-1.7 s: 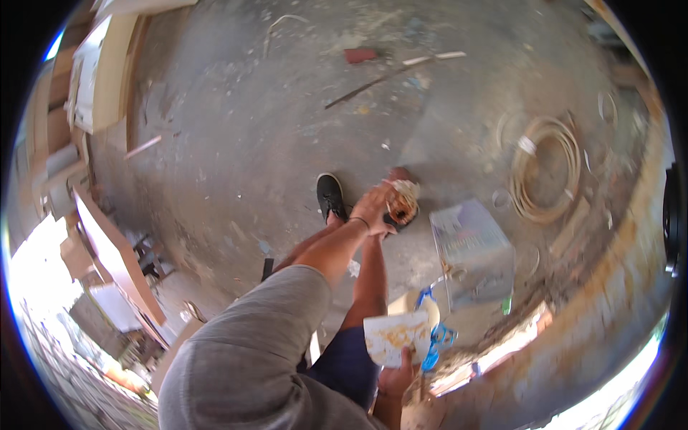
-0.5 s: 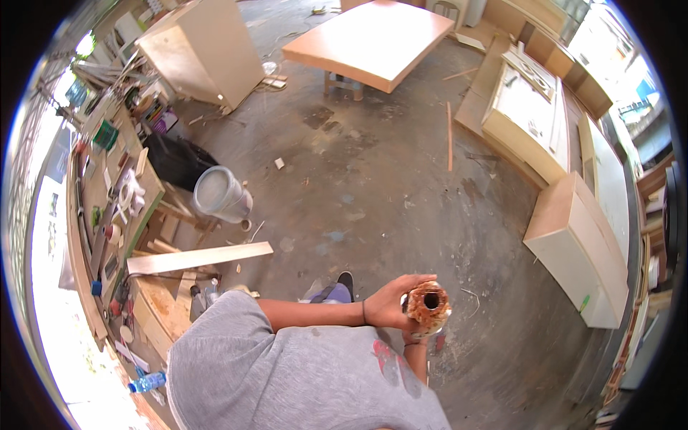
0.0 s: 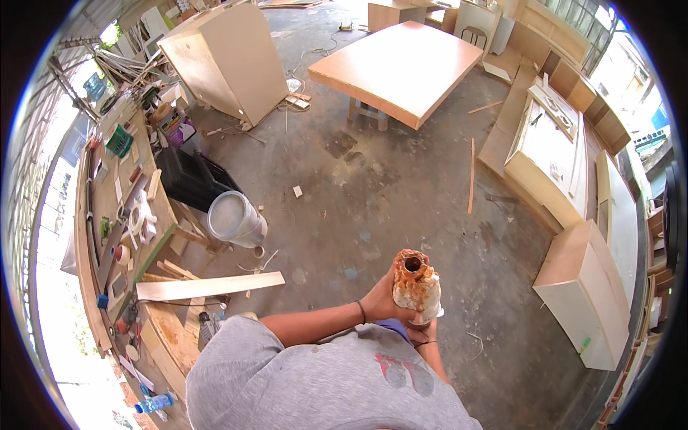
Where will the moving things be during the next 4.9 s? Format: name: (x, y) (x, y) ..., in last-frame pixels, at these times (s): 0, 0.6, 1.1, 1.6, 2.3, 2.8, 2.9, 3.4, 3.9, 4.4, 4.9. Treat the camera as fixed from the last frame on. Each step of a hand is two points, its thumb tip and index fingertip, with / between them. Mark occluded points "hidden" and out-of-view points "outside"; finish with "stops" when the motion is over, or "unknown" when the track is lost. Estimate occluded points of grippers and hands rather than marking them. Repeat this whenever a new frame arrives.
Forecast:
paper-wrapped glue bottle: (416, 290) (343, 180) (318, 116) (342, 117) (318, 108) (332, 100) (331, 96) (344, 112) (385, 87) (392, 91) (394, 89)
white glue-stained spreader: hidden (428, 207) (409, 214) (373, 219) (387, 178) (390, 140) (382, 148) (371, 177) (391, 116) stops
left hand: (420, 318)/(422, 266) (356, 189)/(335, 171) (323, 122)/(315, 114) (347, 124)/(338, 112) (324, 108)/(312, 108) (329, 95)/(320, 94) (332, 96)/(324, 93) (336, 112)/(346, 110) (377, 86)/(390, 86) (388, 91)/(398, 95) (390, 88)/(399, 93)
right hand: (431, 298)/(419, 287) (439, 202)/(432, 203) (412, 212)/(415, 215) (373, 218)/(374, 223) (387, 174)/(391, 181) (386, 136)/(388, 144) (385, 146)/(386, 153) (376, 177)/(374, 186) (390, 117)/(393, 123) stops

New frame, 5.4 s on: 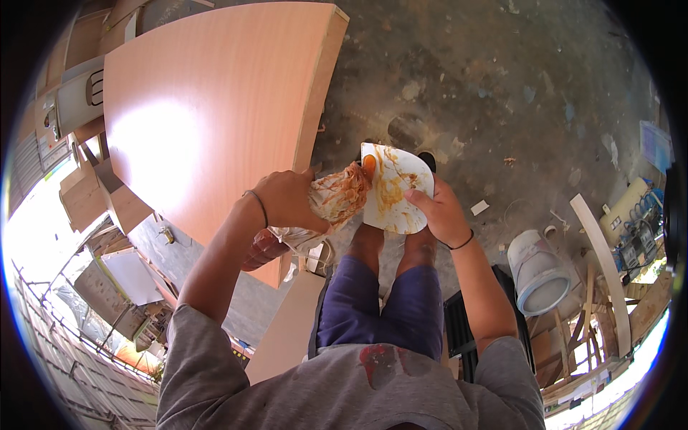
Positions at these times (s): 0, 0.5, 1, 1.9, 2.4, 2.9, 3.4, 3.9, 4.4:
paper-wrapped glue bottle: (310, 215) (302, 206) (214, 158) (206, 147) (217, 180) (214, 179) (232, 162) (175, 140) (177, 163)
white glue-stained spreader: (396, 189) (404, 140) (397, 111) (344, 135) (307, 165) (301, 172) (298, 132) (366, 146) (319, 167)
left hand: (323, 231)/(306, 190) (316, 227)/(299, 182) (242, 176)/(223, 144) (233, 170)/(222, 133) (236, 200)/(234, 165) (228, 203)/(226, 167) (244, 191)/(241, 145) (195, 155)/(181, 138) (189, 174)/(174, 167)
right hand: (408, 192)/(401, 172) (424, 166)/(421, 137) (418, 125)/(422, 99) (355, 141)/(358, 126) (317, 164)/(314, 148) (310, 171)/(307, 153) (307, 156)/(310, 131) (375, 151)/(380, 140) (329, 176)/(338, 158)

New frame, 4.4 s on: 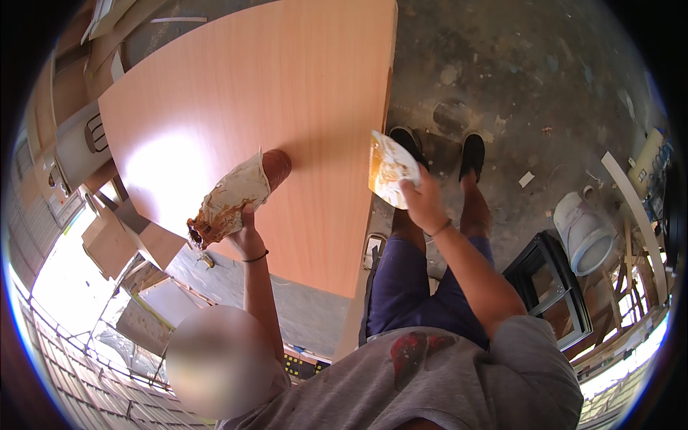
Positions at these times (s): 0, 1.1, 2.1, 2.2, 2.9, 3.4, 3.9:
white glue-stained spreader: (392, 170) (433, 167) (467, 165) (467, 165) (473, 169) (389, 161) (398, 127)
left hand: (247, 203)/(222, 198) (278, 204)/(265, 202) (391, 195)/(376, 166) (393, 199)/(380, 170) (373, 222)/(372, 198) (297, 52)/(266, 48) (302, 52)/(274, 49)
right hand: (405, 178)/(409, 158) (446, 175)/(445, 161) (480, 174)/(478, 162) (481, 174)/(480, 162) (482, 178)/(481, 163) (393, 166)/(391, 151) (403, 130)/(404, 115)

